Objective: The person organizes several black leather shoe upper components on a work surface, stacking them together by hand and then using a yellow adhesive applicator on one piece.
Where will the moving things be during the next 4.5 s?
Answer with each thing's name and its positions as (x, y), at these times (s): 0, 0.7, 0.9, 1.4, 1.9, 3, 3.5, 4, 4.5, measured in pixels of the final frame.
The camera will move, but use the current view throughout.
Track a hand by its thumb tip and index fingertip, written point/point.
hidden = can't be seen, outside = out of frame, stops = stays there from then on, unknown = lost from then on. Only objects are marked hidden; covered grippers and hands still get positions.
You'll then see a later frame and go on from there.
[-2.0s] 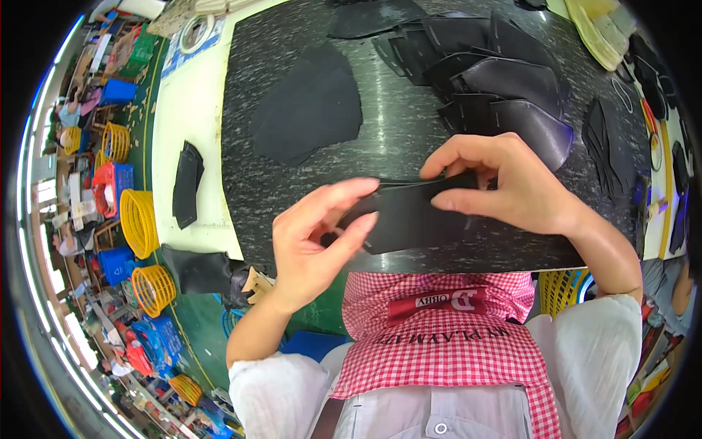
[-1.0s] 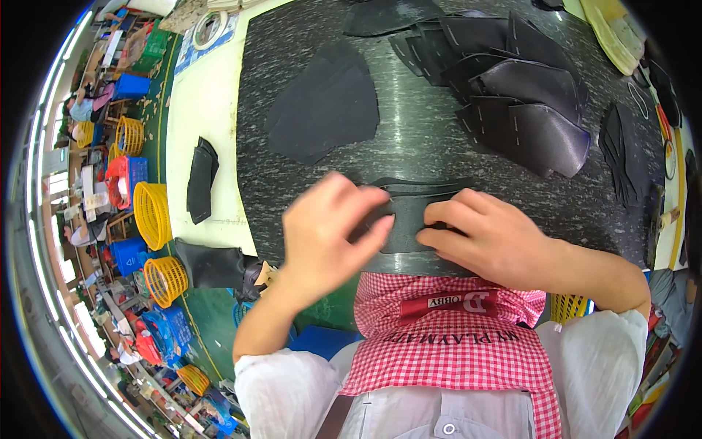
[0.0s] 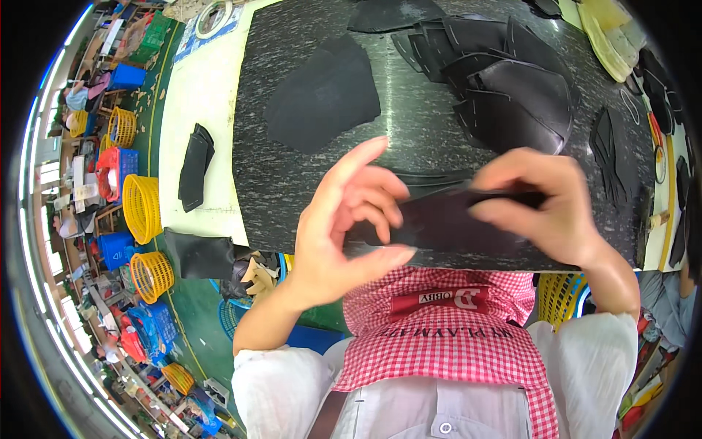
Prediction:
black leather shoe panel: (461, 222) (412, 223) (416, 225) (414, 221) hidden hidden hidden hidden hidden
black leather shoe panel: (513, 123) (513, 123) (513, 123) (513, 123) (531, 133) (408, 227) (405, 228) hidden hidden
black leather shoe panel: (526, 86) (526, 86) (526, 86) (526, 86) (526, 86) (526, 86) (526, 86) (529, 107) (426, 230)
dark gray fabric lining piece: (324, 99) (324, 99) (324, 99) (334, 86) (417, 227) hidden hidden hidden hidden
dark gray fabric lining piece: hidden hidden hidden hidden (325, 94) (325, 94) (327, 91) (416, 218) hidden
left hand: (403, 249)/(398, 174) (376, 222)/(379, 190) (384, 222)/(389, 192) (334, 136)/(333, 115) (388, 261)/(398, 235) (381, 230)/(388, 203) (305, 129)/(305, 114) (399, 261)/(404, 238) (398, 232)/(394, 180)
right hand: (490, 207)/(487, 182) (458, 223)/(455, 199) (457, 237)/(449, 214) (524, 170)/(519, 138) (551, 154)/(560, 144) (441, 246)/(428, 228) (539, 119)/(533, 82) (560, 106)/(549, 63) (454, 221)/(438, 193)

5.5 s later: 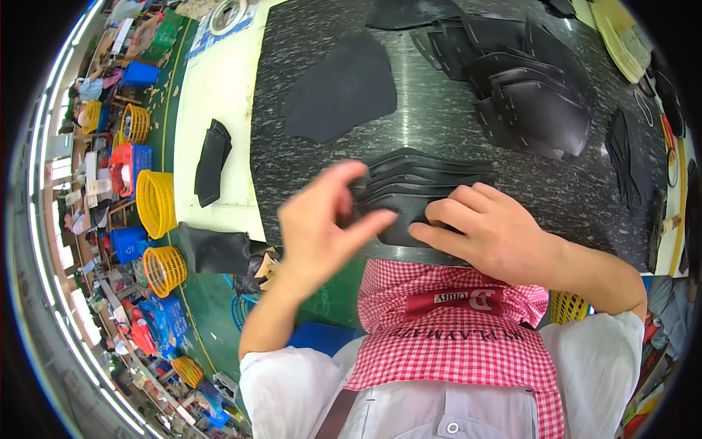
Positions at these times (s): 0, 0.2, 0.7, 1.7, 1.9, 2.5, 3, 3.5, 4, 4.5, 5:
stack of lined black leather pieces: (422, 195) (422, 195) (422, 195) (422, 195) (422, 195) (422, 195) (425, 203) (209, 157) stops
black leather shoe panel: (546, 119) (546, 119) (535, 118) (470, 207) (407, 232) (418, 227) (422, 229) hidden hidden hidden hidden
black leather shoe panel: hidden hidden hidden (535, 106) (535, 106) (535, 106) (535, 106) (533, 108) (543, 111) (462, 215) (429, 200)
dark gray fabric lining piece: (340, 90) (351, 79) (338, 93) (397, 220) hidden hidden hidden hidden hidden hidden hidden
dark gray fabric lining piece: hidden hidden hidden (348, 100) (348, 100) (348, 100) (348, 100) (348, 100) (359, 92) (447, 177) hidden
left hand: (371, 205)/(362, 173) (338, 128)/(330, 99) (309, 150)/(313, 124) (383, 268)/(371, 191) (382, 232)/(363, 173) (387, 227)/(385, 192) (392, 215)/(424, 142) (208, 178)/(186, 151) (372, 137)/(376, 106) (426, 240)/(422, 166) (407, 202)/(409, 167)
right hand: (449, 249)/(427, 232) (444, 241)/(411, 215) (557, 115)/(560, 86) (489, 195)/(491, 160) (449, 222)/(446, 205) (469, 216)/(466, 196) (474, 208)/(459, 162) (564, 109)/(560, 67) (573, 117)/(578, 109) (498, 221)/(496, 197) (472, 185)/(473, 170)

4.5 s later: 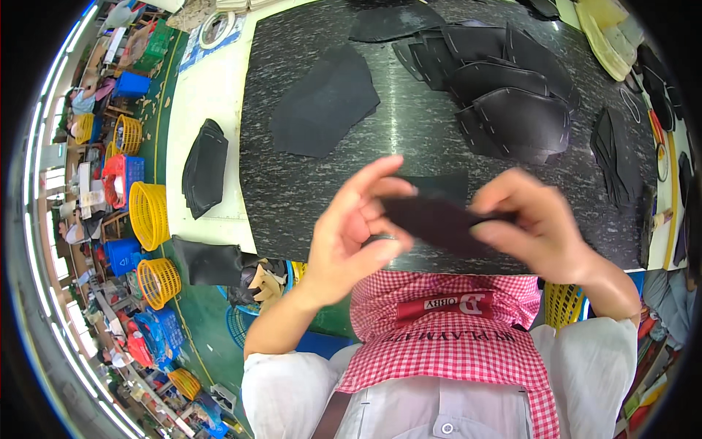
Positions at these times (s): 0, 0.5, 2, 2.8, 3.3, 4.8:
black leather shoe panel: (444, 223) (414, 209) (395, 189) hidden hidden hidden
black leather shoe panel: (522, 121) (522, 121) (520, 129) (408, 224) (413, 228) hidden
dark gray fabric lining piece: (325, 104) (325, 104) (422, 217) hidden hidden hidden
dark gray fabric lining piece: hidden hidden (325, 103) (325, 103) (325, 103) (416, 214)
left hand: (411, 248)/(405, 176) (393, 212)/(393, 177) (378, 242)/(392, 218) (376, 228)/(378, 195) (386, 228)/(397, 203) (385, 245)/(396, 215)
right hand: (481, 228)/(479, 204) (456, 193)/(456, 178) (543, 131)/(548, 98) (460, 208)/(446, 183) (465, 212)/(465, 182) (557, 144)/(555, 105)

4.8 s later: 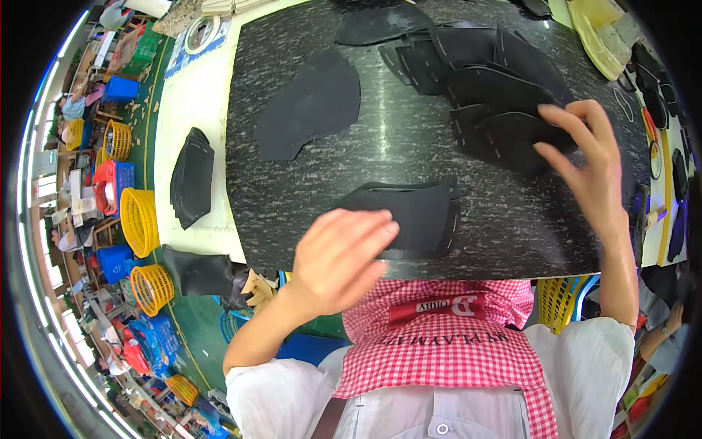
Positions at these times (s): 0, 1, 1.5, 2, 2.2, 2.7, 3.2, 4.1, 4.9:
black leather shoe panel: (524, 140) (399, 229) (483, 312) (505, 280) (514, 279) (485, 281) (487, 277) (511, 99) (515, 102)
dark gray fabric lining piece: (406, 222) (395, 227) (389, 230) stops
left hand: (375, 253)/(386, 223) (373, 230)/(378, 195) (491, 289)/(500, 215) (511, 254)/(514, 225) (513, 257)/(524, 236) (513, 250)/(517, 228) (533, 264)/(541, 242) (533, 63)/(525, 56) (542, 68)/(537, 60)
right hand: (549, 148)/(548, 108) (441, 216)/(446, 186) (528, 271)/(525, 265) (524, 241)/(536, 233) (524, 237)/(527, 231) (527, 240)/(528, 253) (554, 264)/(554, 262) unknown

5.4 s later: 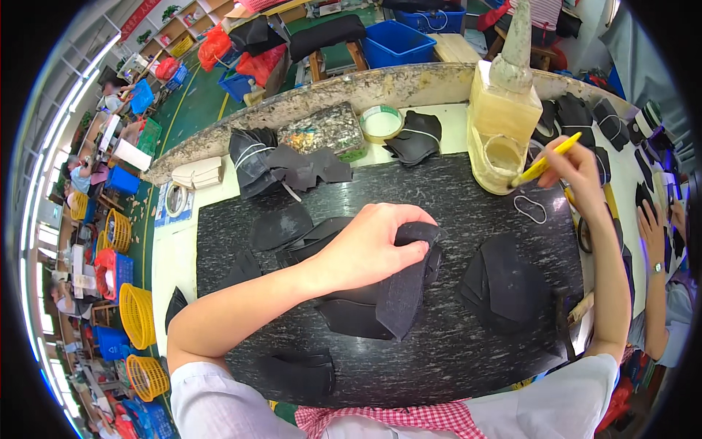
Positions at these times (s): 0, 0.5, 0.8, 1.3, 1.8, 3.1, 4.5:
yellow glue brush: (545, 160) (508, 250) (537, 120) (502, 136) stops
black leather shoe panel: (406, 283) (408, 303) (287, 256) (227, 245) stops
black leather shoe panel: (357, 317) (357, 317) (357, 317) (357, 317) (362, 332) (298, 376) (292, 371)
dark gray fabric lining piece: hidden hidden hidden (245, 291) (241, 278) (261, 312) (258, 293)
left hand: (422, 248)/(428, 232) (427, 270)/(434, 250) (276, 218)/(278, 195) (244, 314)/(237, 293) (234, 302)/(231, 294) (283, 375)/(278, 354) (263, 330)/(260, 317)
right hand: (553, 146)/(545, 146) (487, 250)/(497, 237) (518, 116)/(527, 110) (439, 266)/(443, 249) (402, 326)/(406, 317) (324, 372)/(325, 357) (324, 390)/(299, 375)

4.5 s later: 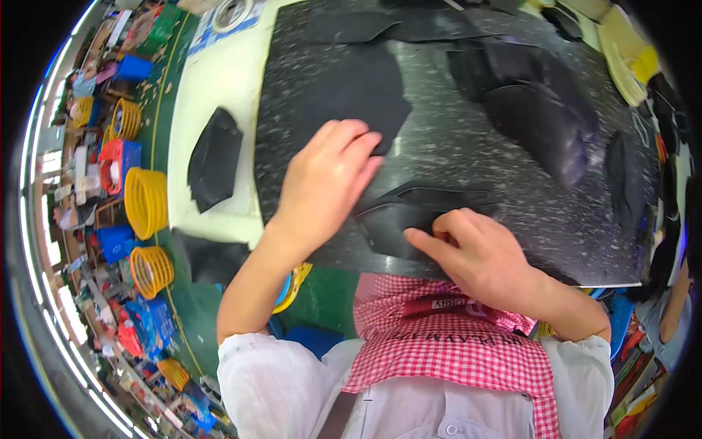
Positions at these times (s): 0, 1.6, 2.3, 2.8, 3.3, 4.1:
black leather shoe panel: (537, 130) (452, 233) (426, 238) (446, 231) stops
black leather shoe panel: hidden hidden hidden hidden (471, 296) (480, 264)
left hand: (368, 162)/(372, 140) (425, 243)/(437, 204) (397, 220)/(409, 175) (404, 231)/(424, 195) (434, 326)/(449, 319) (454, 257)/(459, 246)
right hand: (443, 260)/(417, 235) (473, 253)/(476, 234) (462, 258)/(435, 233) (515, 220)/(511, 195) (521, 261)/(526, 224) (490, 298)/(482, 277)

